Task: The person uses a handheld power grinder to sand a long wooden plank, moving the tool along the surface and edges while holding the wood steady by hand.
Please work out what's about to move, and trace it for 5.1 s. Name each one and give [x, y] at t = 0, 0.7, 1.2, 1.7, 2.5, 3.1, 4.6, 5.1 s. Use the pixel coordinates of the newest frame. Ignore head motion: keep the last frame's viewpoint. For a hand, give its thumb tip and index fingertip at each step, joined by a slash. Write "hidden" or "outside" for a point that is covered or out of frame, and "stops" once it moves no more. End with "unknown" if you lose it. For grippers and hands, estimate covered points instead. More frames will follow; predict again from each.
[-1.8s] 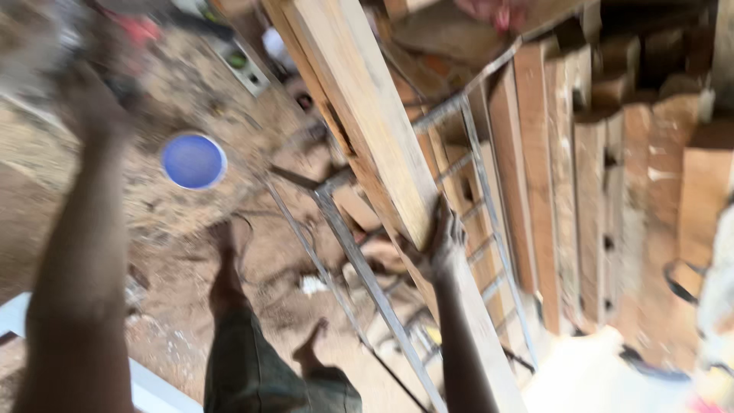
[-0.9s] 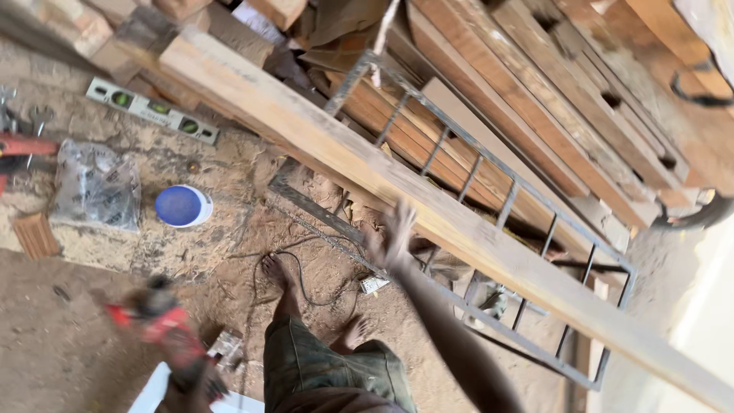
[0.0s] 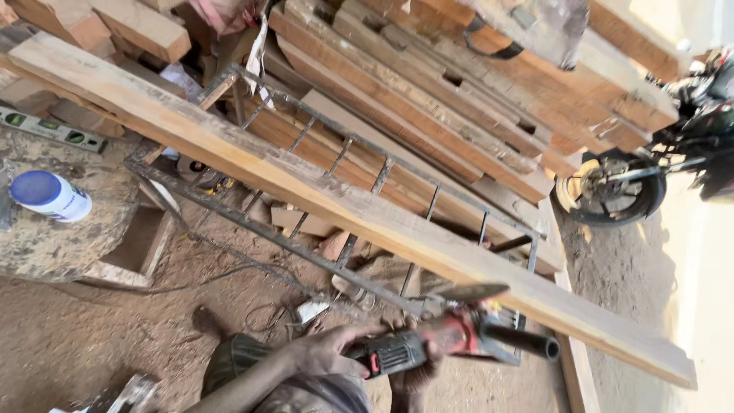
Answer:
red angle grinder: [442, 337] [376, 267] [218, 191] [310, 265] [199, 207] [241, 236] [148, 196] [117, 181]
left hand: [363, 381]/[386, 332] [315, 247]/[315, 241] [176, 180]/[173, 186] [279, 255]/[267, 258] [157, 212]/[150, 217] [204, 228]/[198, 236] [102, 195]/[97, 205] [72, 191]/[67, 201]
right hand: [434, 344]/[411, 316] [361, 293]/[369, 280] [211, 184]/[228, 202] [305, 260]/[308, 274] [187, 207]/[210, 219] [245, 234]/[253, 255] [149, 193]/[173, 224] [117, 199]/[115, 193]

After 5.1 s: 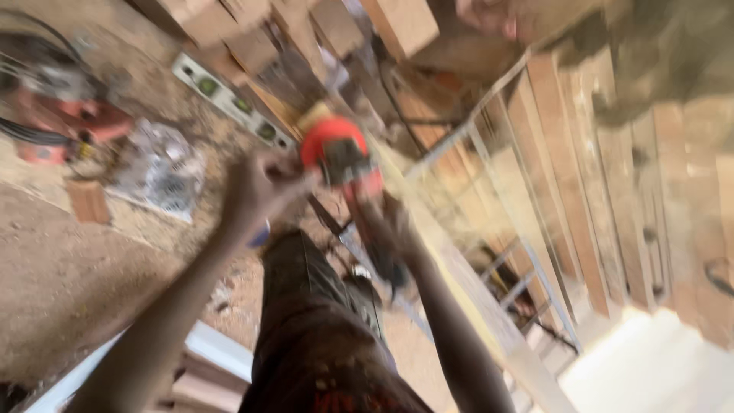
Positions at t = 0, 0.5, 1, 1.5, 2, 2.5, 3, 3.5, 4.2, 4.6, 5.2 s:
red angle grinder: [358, 184] [426, 234] [362, 172] [411, 247] [439, 302] [400, 176] [399, 221] [452, 337] [484, 379] [457, 291] [415, 250]
left hand: [316, 178]/[302, 177] [395, 210]/[377, 205] [312, 157]/[301, 149] [382, 226]/[372, 218] [425, 277]/[412, 264] [361, 156]/[342, 149] [360, 205]/[348, 192] [433, 319]/[420, 304] [481, 361]/[468, 343] [440, 274]/[427, 258] [385, 236]/[378, 222]
right hand: [355, 209]/[347, 189] [428, 241]/[415, 253] [371, 190]/[367, 199] [423, 260]/[407, 270] [440, 310]/[425, 313] [403, 190]/[392, 191] [408, 234]/[398, 237] [460, 348]/[443, 346] [485, 387]/[467, 384] [464, 304]/[445, 298] [428, 275]/[409, 267]

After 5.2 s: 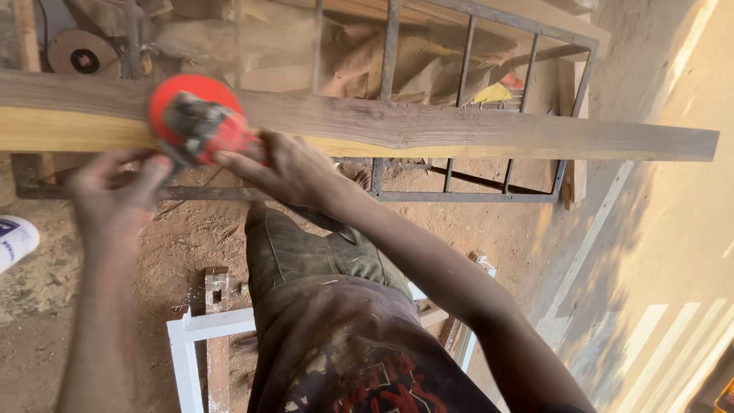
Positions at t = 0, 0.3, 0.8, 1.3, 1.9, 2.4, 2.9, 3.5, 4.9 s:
red angle grinder: [227, 138] [370, 160] [499, 178] [585, 194] [505, 185] [358, 149] [530, 175] [589, 207] [639, 236]
left hand: [164, 162]/[152, 152] [321, 166]/[305, 157] [464, 176]/[443, 168] [560, 183]/[536, 174] [475, 177]/[451, 177] [313, 153]/[297, 152] [499, 171]/[476, 169] [568, 193]/[541, 188] [620, 225]/[596, 219]
right hand: [223, 162]/[257, 158] [373, 175]/[380, 177] [509, 190]/[497, 198] [593, 204]/[570, 213] [513, 195]/[499, 197] [370, 164]/[370, 161] [541, 189]/[521, 197] [594, 214]/[571, 223] [650, 247]/[628, 245]

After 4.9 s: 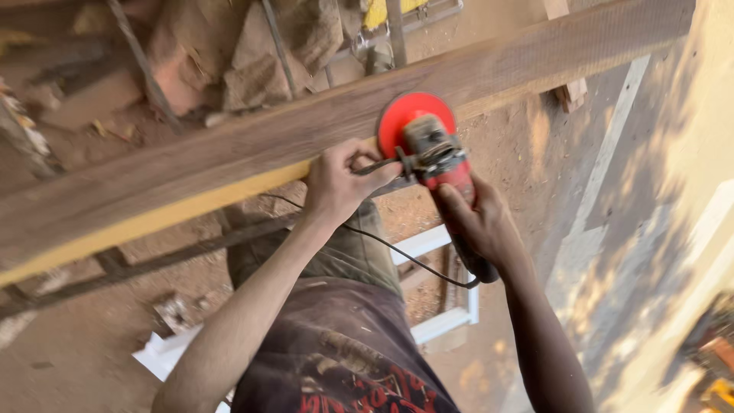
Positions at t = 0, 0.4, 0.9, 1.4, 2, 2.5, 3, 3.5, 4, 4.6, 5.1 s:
red angle grinder: [443, 172] [434, 143] [147, 135] [108, 133] [464, 90] [482, 100] [211, 140] [383, 133] [505, 118] [622, 138] [474, 164]
left hand: [395, 170]/[377, 166] [388, 138]/[369, 140] [106, 156]/[107, 157] [65, 169]/[64, 166] [411, 94]/[390, 94] [436, 97]/[399, 101] [159, 173]/[147, 193] [330, 144]/[303, 160] [457, 120]/[412, 131] [577, 129]/[528, 129] [424, 169]/[387, 175]
right hand: [446, 190]/[449, 183] [438, 156]/[437, 166] [131, 158]/[175, 150] [85, 163]/[157, 135] [464, 104]/[469, 115] [483, 110]/[480, 126] [205, 168]/[244, 153] [382, 152]/[399, 141] [506, 130]/[505, 132] [623, 153]/[607, 157] [478, 182]/[478, 174]

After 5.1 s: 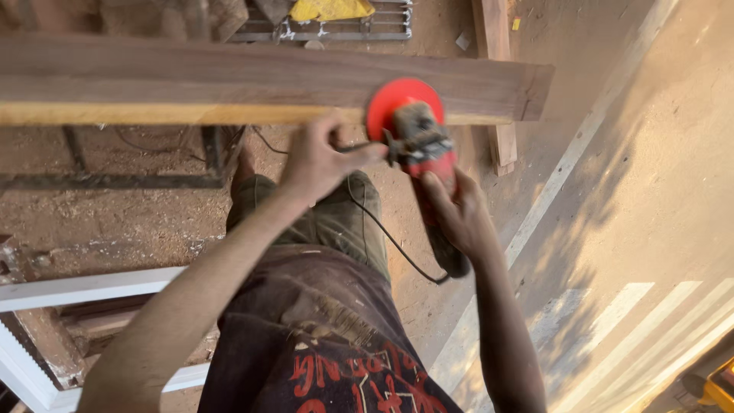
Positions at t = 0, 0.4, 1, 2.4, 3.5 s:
red angle grinder: [428, 161] [111, 105] [404, 146] [379, 116] [525, 151]
left hand: [379, 152]/[342, 149] [39, 126]/[8, 144] [353, 134]/[313, 137] [323, 114]/[296, 114] [499, 131]/[475, 106]
right hand: [428, 177]/[429, 178] [80, 132]/[152, 111] [399, 158]/[406, 160] [387, 133]/[397, 122] [526, 166]/[506, 177]

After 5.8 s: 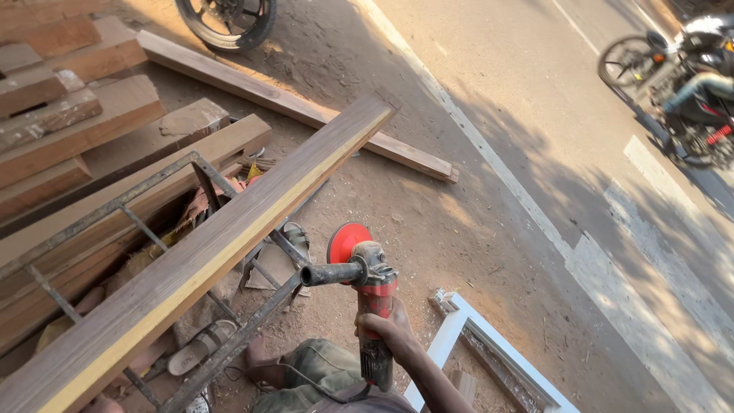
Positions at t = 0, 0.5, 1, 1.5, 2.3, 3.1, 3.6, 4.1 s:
red angle grinder: [374, 289] [373, 291] [336, 293] [323, 324] [314, 288] [323, 309] [288, 301] [146, 322]
long wooden plank: [172, 281] [52, 388] [1, 412] outside outside [26, 338] [26, 390] outside
right hand: [360, 317]/[358, 311] [363, 325]/[358, 312] [326, 325]/[323, 314] [301, 342]/[302, 329] [301, 318]/[304, 303] [307, 349]/[309, 336] [277, 337]/[279, 327] [160, 344]/[170, 315]

